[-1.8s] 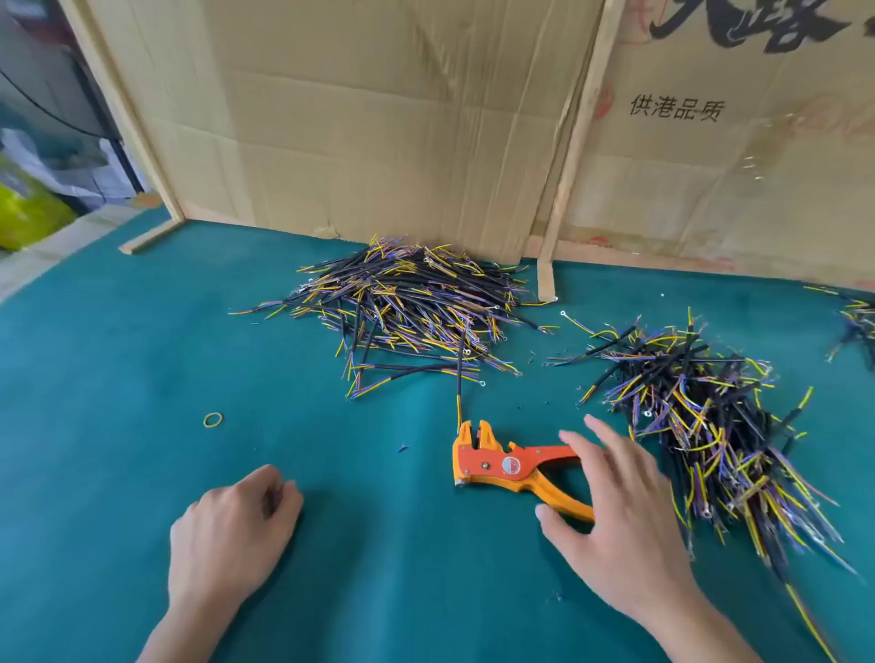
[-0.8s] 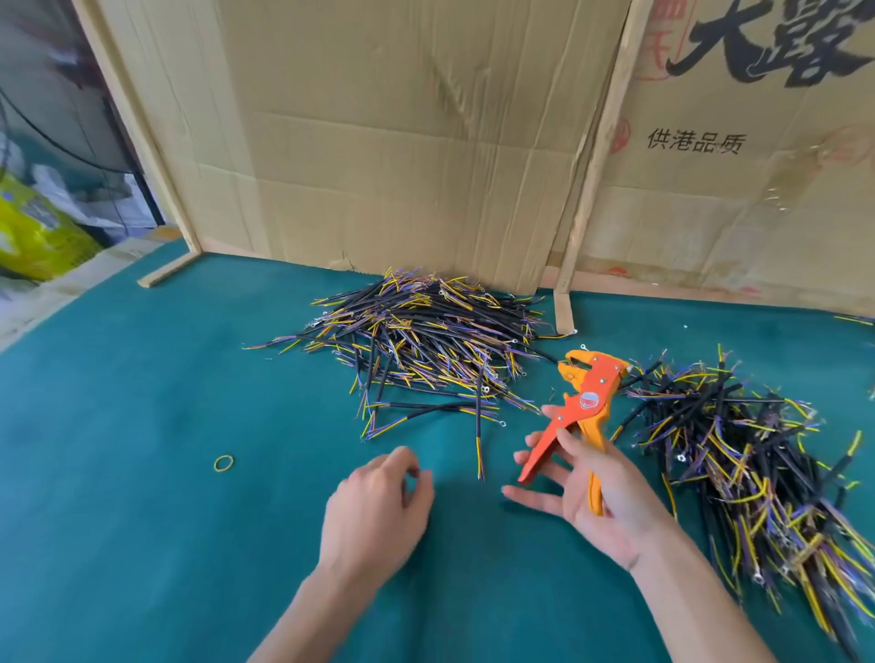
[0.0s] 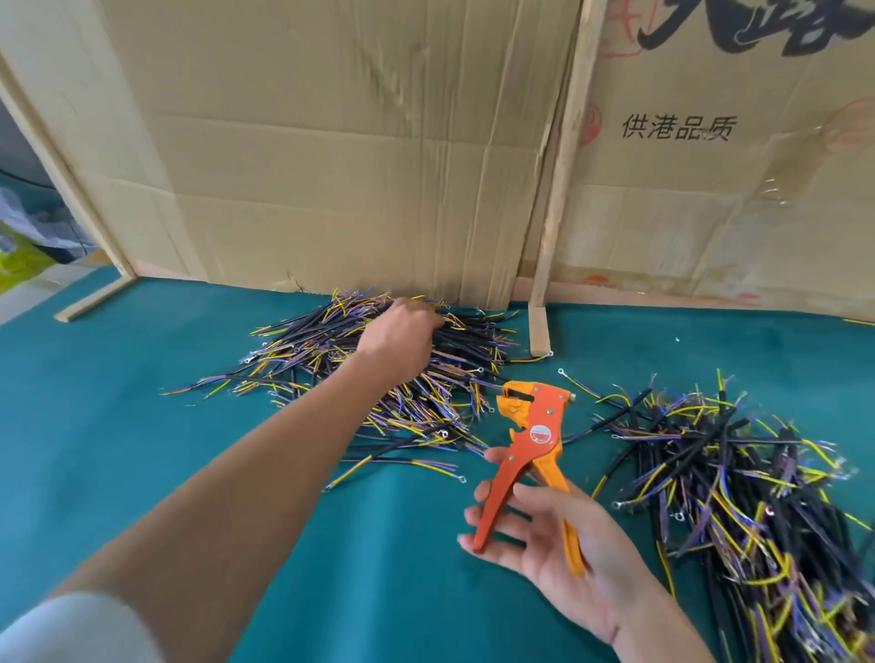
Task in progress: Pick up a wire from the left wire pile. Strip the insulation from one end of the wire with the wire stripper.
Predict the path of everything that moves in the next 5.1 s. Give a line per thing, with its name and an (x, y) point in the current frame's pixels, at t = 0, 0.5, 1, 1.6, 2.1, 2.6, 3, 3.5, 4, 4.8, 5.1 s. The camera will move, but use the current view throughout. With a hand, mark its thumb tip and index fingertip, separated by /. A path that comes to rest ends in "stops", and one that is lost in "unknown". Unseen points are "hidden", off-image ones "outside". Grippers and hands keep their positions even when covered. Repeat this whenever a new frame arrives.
orange wire stripper: (539, 437) (539, 437) (545, 436) (588, 429) (587, 430) (588, 425) (586, 421) (584, 428) (622, 420) (631, 422) (615, 422)
black sleeved wire with colored leads: hidden hidden (455, 369) (485, 458) (480, 478) (482, 485) (485, 465) (483, 470) (509, 450) (493, 431) (481, 441)
left hand: (417, 332)/(434, 329) (424, 329)/(434, 318) (436, 403)/(441, 401) (445, 511)/(464, 490) (450, 512)/(463, 505) (465, 517)/(464, 497) (491, 461)/(495, 449) (489, 462)/(499, 447) (485, 479)/(497, 462) (395, 447)/(399, 454) (405, 451)/(408, 443)
right hand: (501, 503)/(472, 460) (499, 503)/(471, 461) (513, 495)/(479, 456) (564, 468)/(520, 429) (555, 466)/(524, 429) (562, 460)/(519, 428) (576, 477)/(521, 432) (568, 486)/(518, 437) (618, 455)/(550, 420) (626, 450)/(561, 420) (614, 452)/(546, 429)

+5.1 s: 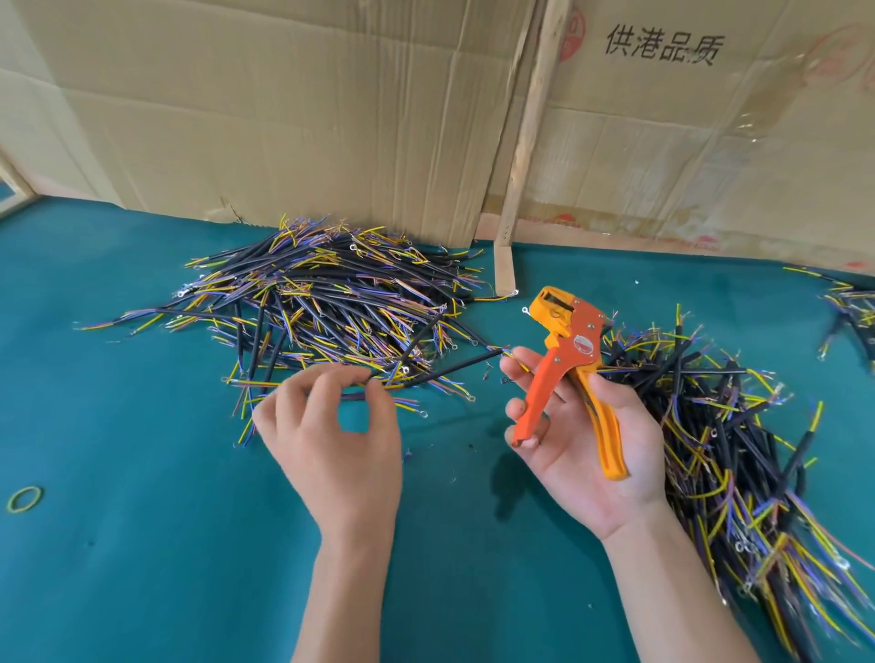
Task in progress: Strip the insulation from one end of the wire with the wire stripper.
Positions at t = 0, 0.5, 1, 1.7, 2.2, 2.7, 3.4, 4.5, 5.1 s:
orange wire stripper: (581, 349) (574, 350) (550, 354) (537, 363) (531, 393) (506, 403) (494, 413) (498, 411) (491, 418)
black sleeved wire with colored leads: (444, 370) (466, 387) (456, 385) (426, 423) (402, 431) (393, 430) (407, 401) stops
left hand: (363, 382)/(366, 374) (433, 378)/(435, 366) (456, 387)/(466, 393) (435, 380)/(454, 374) (417, 378)/(420, 373) (400, 377)/(413, 364) (415, 380)/(426, 369) (414, 378)/(426, 366) (421, 382)/(428, 371)
right hand: (580, 378)/(511, 360) (582, 383)/(508, 368) (558, 390)/(479, 376) (512, 409)/(473, 385) (483, 435)/(480, 423) (455, 468)/(436, 436) (443, 491)/(432, 454) (456, 495)/(434, 450) (444, 502)/(437, 464)

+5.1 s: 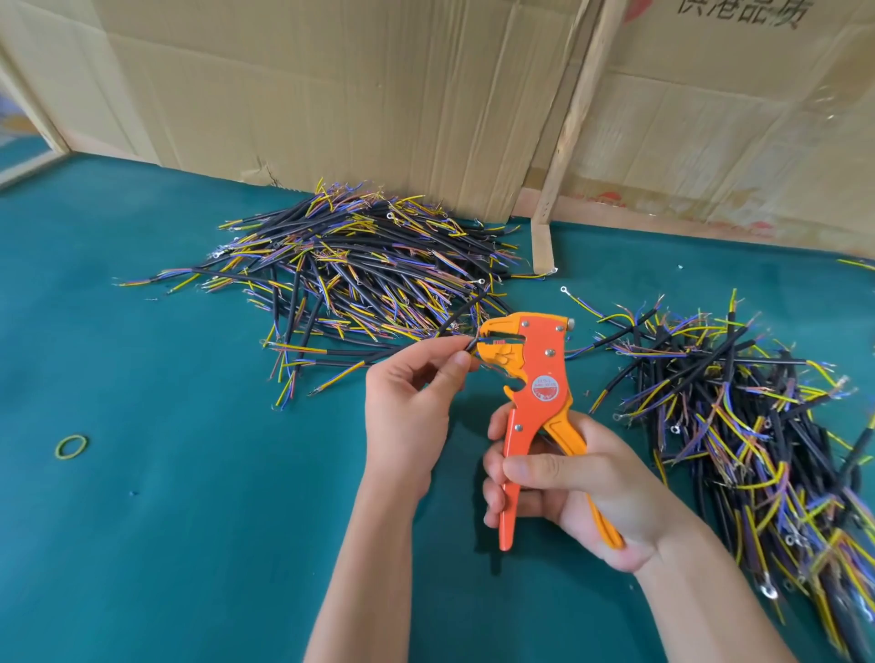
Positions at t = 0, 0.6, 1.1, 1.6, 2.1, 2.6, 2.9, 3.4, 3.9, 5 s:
orange wire stripper: (544, 392) (545, 391) (548, 393) (555, 386) (547, 393) (553, 393) (554, 388) (570, 390) (555, 396) (562, 388)
left hand: (464, 354)/(475, 343) (465, 353)/(478, 336) (464, 357)/(475, 347) (466, 360)/(478, 348) (469, 360)/(482, 349) (468, 367)/(486, 359) (469, 364)/(484, 353) (472, 361)/(474, 336) (479, 364)/(480, 346) (478, 367)/(480, 351)
right hand: (495, 474)/(483, 436) (498, 470)/(489, 439) (495, 467)/(496, 446) (489, 446)/(525, 447) (499, 466)/(499, 441) (492, 459)/(515, 454) (502, 453)/(500, 438) (534, 460)/(511, 432) (514, 470)/(506, 445) (500, 441)/(531, 448)

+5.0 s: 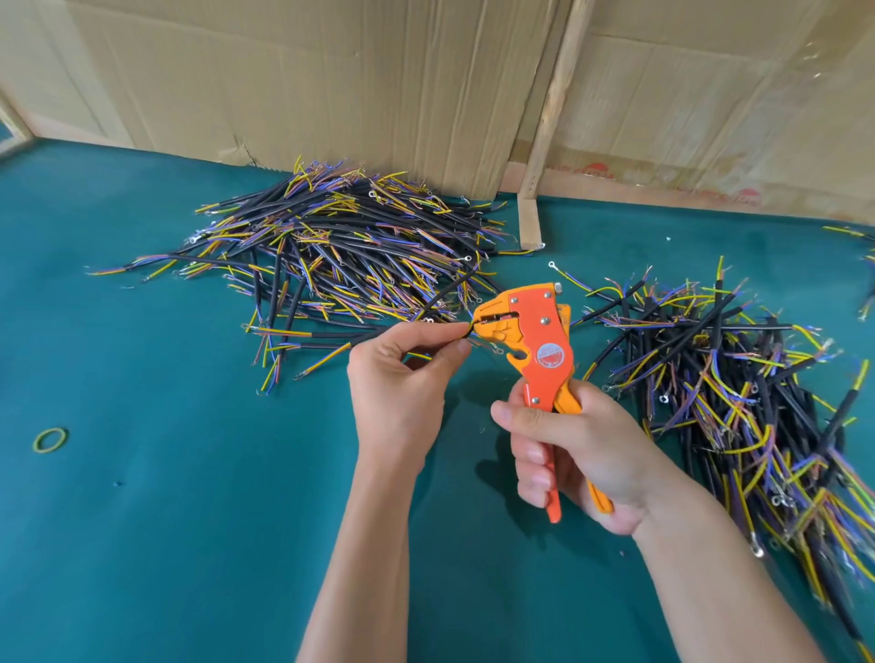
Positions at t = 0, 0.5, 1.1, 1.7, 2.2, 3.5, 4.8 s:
black sleeved wire with colored leads: (440, 349) (435, 345) (440, 335) (446, 336) (447, 337) (450, 337) (430, 331)
left hand: (465, 344)/(466, 326) (456, 338)/(459, 328) (446, 328)/(463, 307) (453, 327)/(468, 310) (453, 330)/(468, 312) (456, 329)/(471, 313) (431, 325)/(444, 309)
right hand: (488, 415)/(520, 421) (507, 427)/(493, 406) (504, 440)/(484, 406) (495, 435)/(497, 413) (495, 440)/(498, 416) (489, 430)/(511, 421) (500, 416)/(496, 391)

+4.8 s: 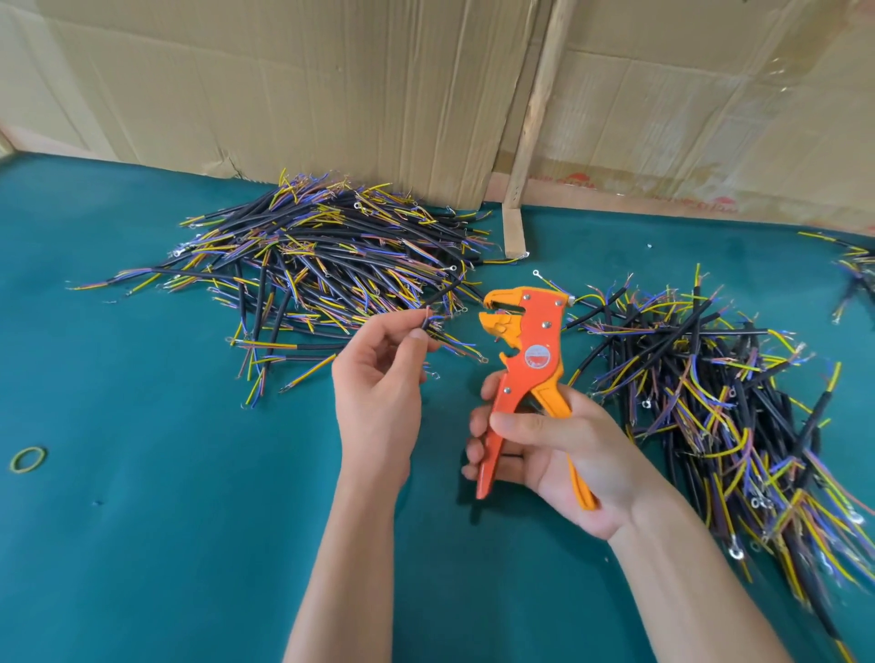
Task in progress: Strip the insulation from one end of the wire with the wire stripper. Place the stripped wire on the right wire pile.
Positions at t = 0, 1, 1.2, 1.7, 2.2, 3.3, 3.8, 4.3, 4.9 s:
orange wire stripper: (536, 361) (519, 372) (520, 373) (524, 372) (528, 369) (545, 357) (557, 367) (617, 350) (651, 323)
black sleeved wire with colored leads: (414, 342) (426, 343) (428, 343) (428, 344) (431, 345) (411, 336) (639, 227) (698, 275) (767, 330)
black sleeved wire with colored leads: hidden hidden hidden hidden hidden hidden hidden (442, 286) (498, 349)
left hand: (416, 336)/(428, 320) (425, 339)/(441, 322) (429, 336)/(444, 322) (430, 334)/(446, 320) (434, 340)/(451, 325) (411, 334)/(420, 318) (660, 233)/(654, 194) (430, 285)/(429, 280) (512, 357)/(515, 348)
right hand: (483, 425)/(480, 400) (479, 458)/(460, 416) (477, 458)/(461, 418) (478, 457)/(474, 418) (469, 447)/(492, 429) (483, 433)/(474, 392) (496, 404)/(486, 377) (565, 377)/(540, 350) (583, 367)/(561, 328)

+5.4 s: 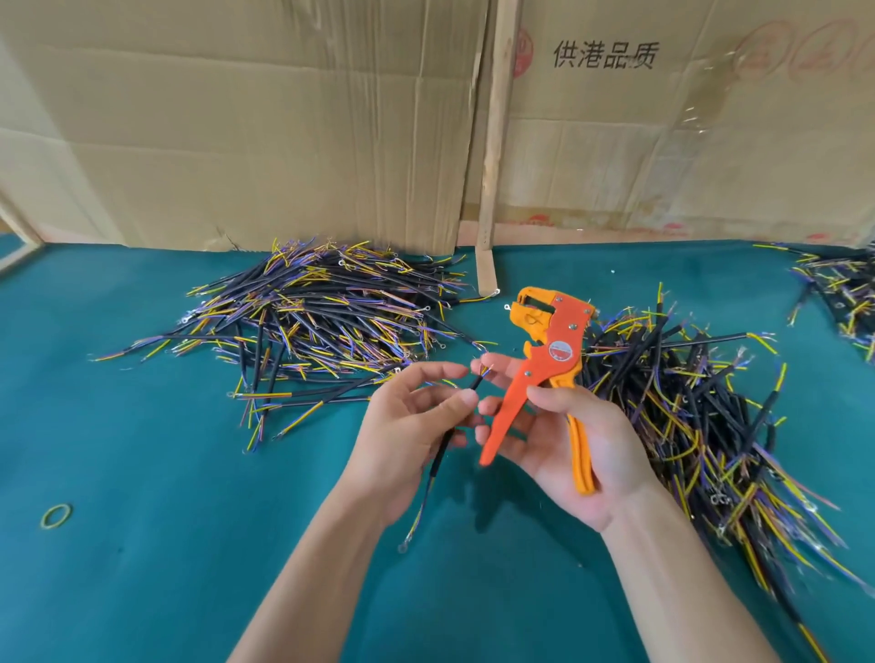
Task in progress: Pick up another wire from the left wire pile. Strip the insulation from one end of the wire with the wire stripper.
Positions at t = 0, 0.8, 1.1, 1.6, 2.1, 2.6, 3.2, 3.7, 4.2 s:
orange wire stripper: (558, 355) (601, 347) (592, 346) (558, 352) (532, 367) (539, 363) (483, 398) stops
black sleeved wire with colored leads: (446, 437) (476, 400) (470, 405) (467, 388) (464, 396) (445, 383) (400, 384) stops
left hand: (474, 397)/(467, 380) (407, 482)/(419, 486) (391, 480)/(395, 478) (470, 390)/(485, 374) (465, 404)/(484, 369) (445, 390)/(452, 363) (411, 381)/(420, 355) stops
right hand: (519, 397)/(480, 368) (567, 377)/(520, 343) (561, 379)/(508, 346) (540, 380)/(475, 357) (509, 405)/(465, 386) (504, 399)/(470, 379) (453, 462)/(435, 443) (446, 465)/(438, 445) (451, 461)/(438, 442)

